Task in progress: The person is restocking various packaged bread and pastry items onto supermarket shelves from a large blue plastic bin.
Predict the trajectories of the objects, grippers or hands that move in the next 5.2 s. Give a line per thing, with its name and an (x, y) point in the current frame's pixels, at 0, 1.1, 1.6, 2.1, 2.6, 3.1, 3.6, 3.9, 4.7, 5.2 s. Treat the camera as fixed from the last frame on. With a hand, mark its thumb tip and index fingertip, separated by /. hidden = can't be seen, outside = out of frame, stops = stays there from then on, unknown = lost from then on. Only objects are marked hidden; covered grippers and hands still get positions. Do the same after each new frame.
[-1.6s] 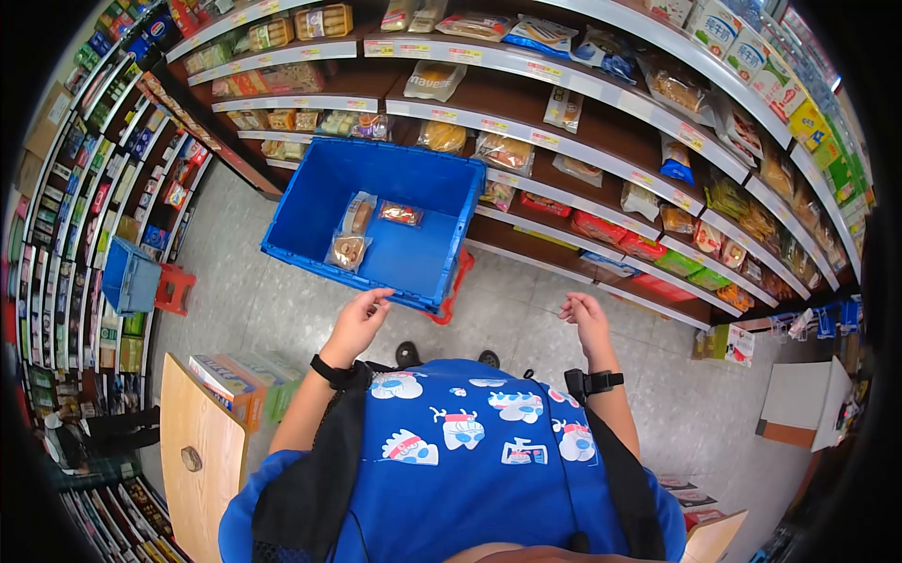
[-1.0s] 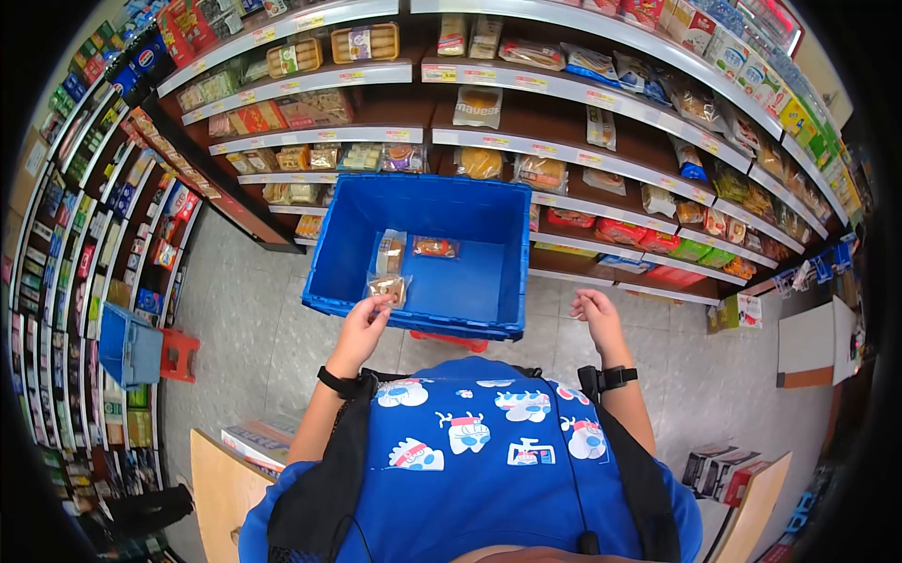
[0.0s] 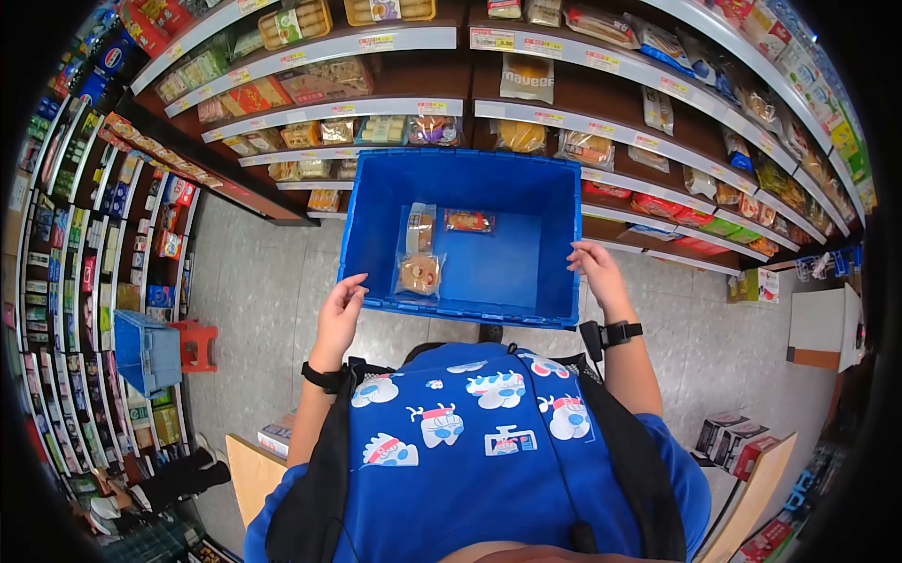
oblong pastry in orange-red and clear wrapper: (469, 221) (469, 221) (469, 221) (469, 228) (469, 245) (444, 223) (405, 255) (432, 263) (582, 305) (598, 296)
left hand: (366, 296)/(368, 281) (422, 216)/(429, 216) (445, 215)/(440, 220) (449, 215)/(447, 220) (450, 231)/(449, 233) (407, 218)/(409, 215) (355, 254)/(366, 242) (385, 262)/(394, 247) (570, 312)/(568, 292) (587, 295)/(587, 279)
right hand: (582, 255)/(575, 249) (499, 236)/(497, 236) (495, 227)/(500, 227) (489, 224)/(493, 225) (489, 236)/(491, 236) (472, 218)/(476, 214) (440, 255)/(444, 242) (474, 273)/(476, 257) (639, 321)/(635, 300) (650, 316)/(647, 296)

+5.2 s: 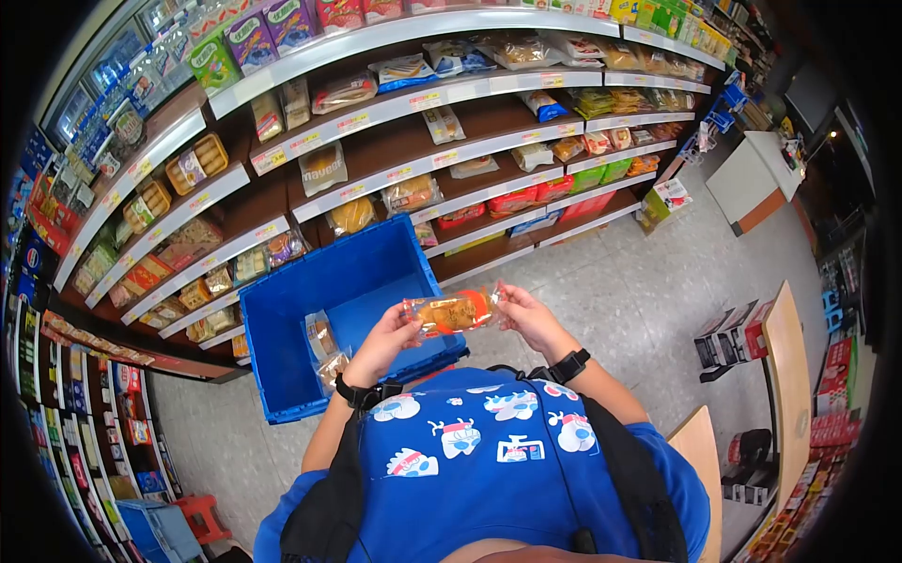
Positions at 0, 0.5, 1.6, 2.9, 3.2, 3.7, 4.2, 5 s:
oblong pastry in orange-red and clear wrapper: (454, 312) (524, 288) (672, 228) (695, 158) (695, 159) (669, 136) (649, 129) hidden
left hand: (419, 320)/(419, 306) (493, 294)/(491, 282) (657, 224)/(649, 217) (689, 155)/(681, 153) (688, 154)/(681, 155) (660, 131)/(654, 134) (641, 129)/(640, 130) (627, 135)/(621, 132)
right hand: (501, 301)/(496, 285) (565, 280)/(557, 268) (691, 235)/(682, 227) (708, 166)/(700, 161) (707, 164)/(698, 161) (679, 138)/(672, 137) (658, 127)/(652, 128) (650, 124)/(644, 121)

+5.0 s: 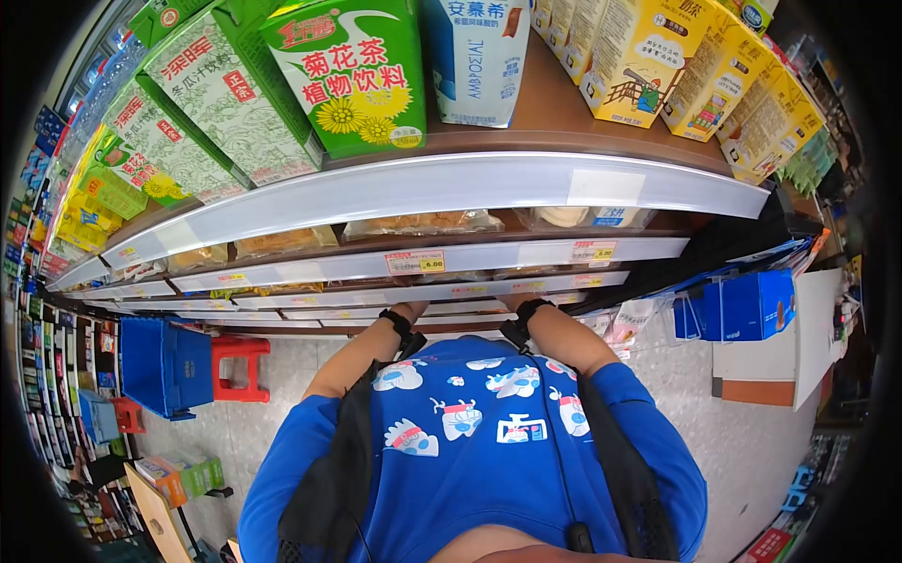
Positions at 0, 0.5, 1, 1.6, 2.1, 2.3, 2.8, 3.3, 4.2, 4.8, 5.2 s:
left hand: (429, 284)/(422, 275) (434, 288)/(432, 268) (404, 299)/(409, 291) (366, 422)/(372, 409) (322, 469)/(324, 453) (299, 472)/(301, 457) (231, 464)/(234, 453) (204, 454)/(207, 443) (177, 397)/(182, 386) (167, 383)/(172, 376) (167, 404)/(172, 397)
right hand: (491, 278)/(490, 265) (483, 279)/(484, 266) (488, 345)/(487, 332) (510, 433)/(504, 420) (473, 465)/(467, 453) (442, 474)/(434, 462) (337, 480)/(335, 467) (289, 447)/(287, 435) (249, 387)/(250, 377) (224, 426)/(228, 416) (228, 462)/(231, 452)

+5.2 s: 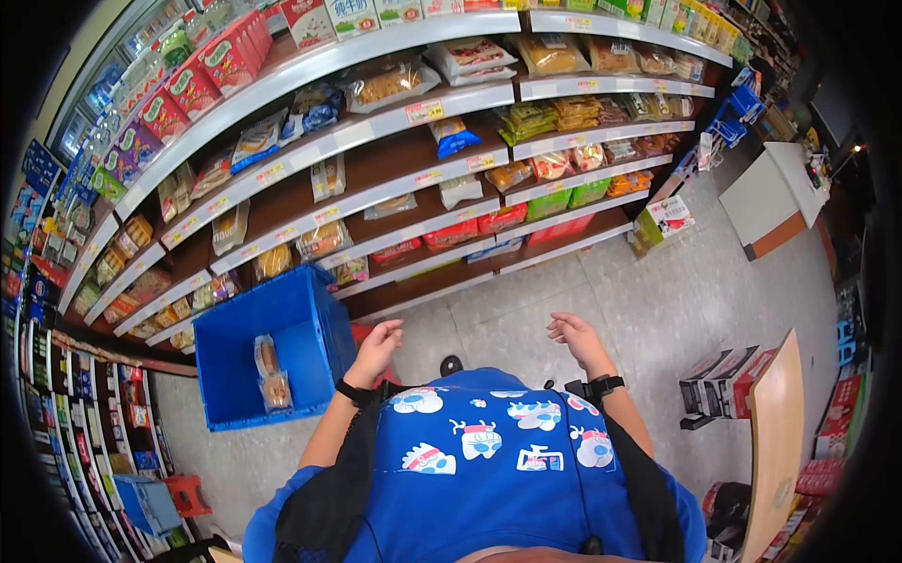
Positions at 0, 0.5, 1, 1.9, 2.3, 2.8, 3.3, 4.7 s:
left hand: (399, 335)/(401, 326) (375, 401)/(377, 390) (303, 427)/(306, 415) (241, 445)/(243, 434) (224, 429)/(225, 420) (187, 409)/(191, 400) (186, 388)/(194, 382) (264, 384)/(265, 391)
right hand: (560, 324)/(551, 317) (541, 371)/(533, 363) (472, 391)/(465, 383) (353, 394)/(350, 385) (320, 375)/(319, 368) (268, 380)/(268, 373) (230, 388)/(237, 381) (275, 383)/(284, 384)

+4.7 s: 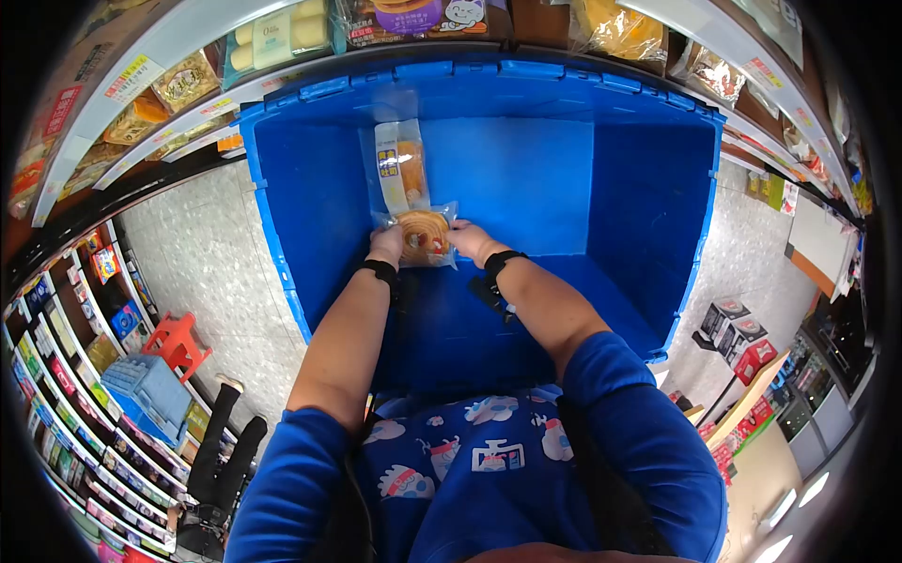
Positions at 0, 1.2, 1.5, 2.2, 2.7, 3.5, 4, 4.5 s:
round spiral pastry in clear bag: (423, 236) (464, 410) (517, 471) (658, 456) (692, 427) (792, 324) (795, 272) (791, 180)
left hand: (402, 225)/(389, 231) (386, 442)/(390, 369) (431, 504)/(445, 447) (620, 499)/(625, 452) (670, 462)/(671, 413) (794, 340)/(784, 307) (797, 283)/(789, 255) (802, 197)/(795, 167)
right hand: (445, 235)/(448, 229) (527, 425)/(524, 367) (577, 477)/(572, 430) (689, 448)/(687, 420) (712, 427)/(713, 396) (795, 333)/(794, 308) (801, 278)/(794, 261) (790, 190)/(779, 178)

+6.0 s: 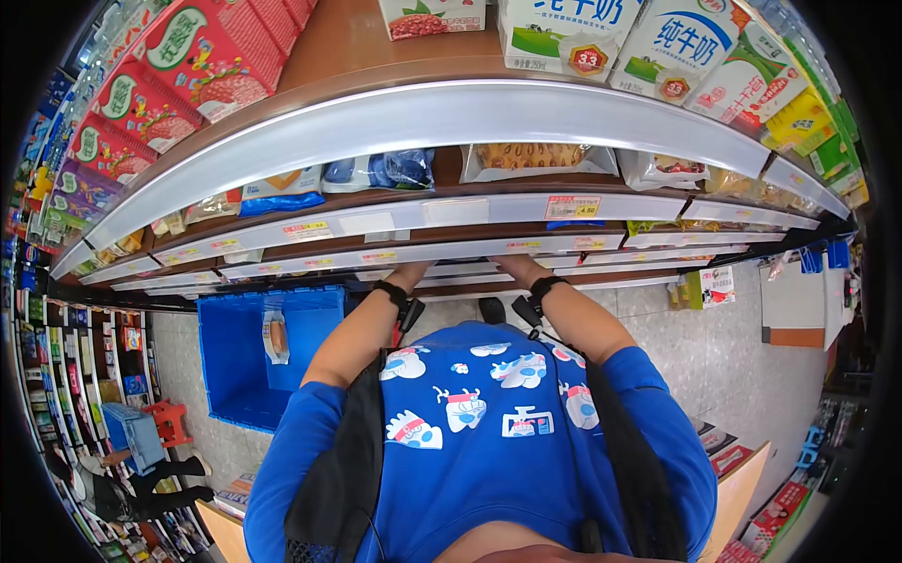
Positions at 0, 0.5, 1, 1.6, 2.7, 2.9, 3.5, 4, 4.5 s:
left hand: (438, 251)/(435, 238) (385, 336)/(392, 321) (399, 368)/(403, 351) (378, 454)/(379, 437) (261, 474)/(264, 459) (259, 475)/(262, 460) (262, 475)/(265, 459) (205, 414)/(211, 404) (212, 385)/(222, 380)
right hand: (490, 258)/(489, 253) (530, 316)/(524, 306) (544, 370)/(539, 359) (539, 426)/(532, 414) (387, 452)/(384, 439) (381, 450)/(378, 438) (389, 442)/(387, 436) (290, 409)/(292, 408) (260, 415)/(264, 416)

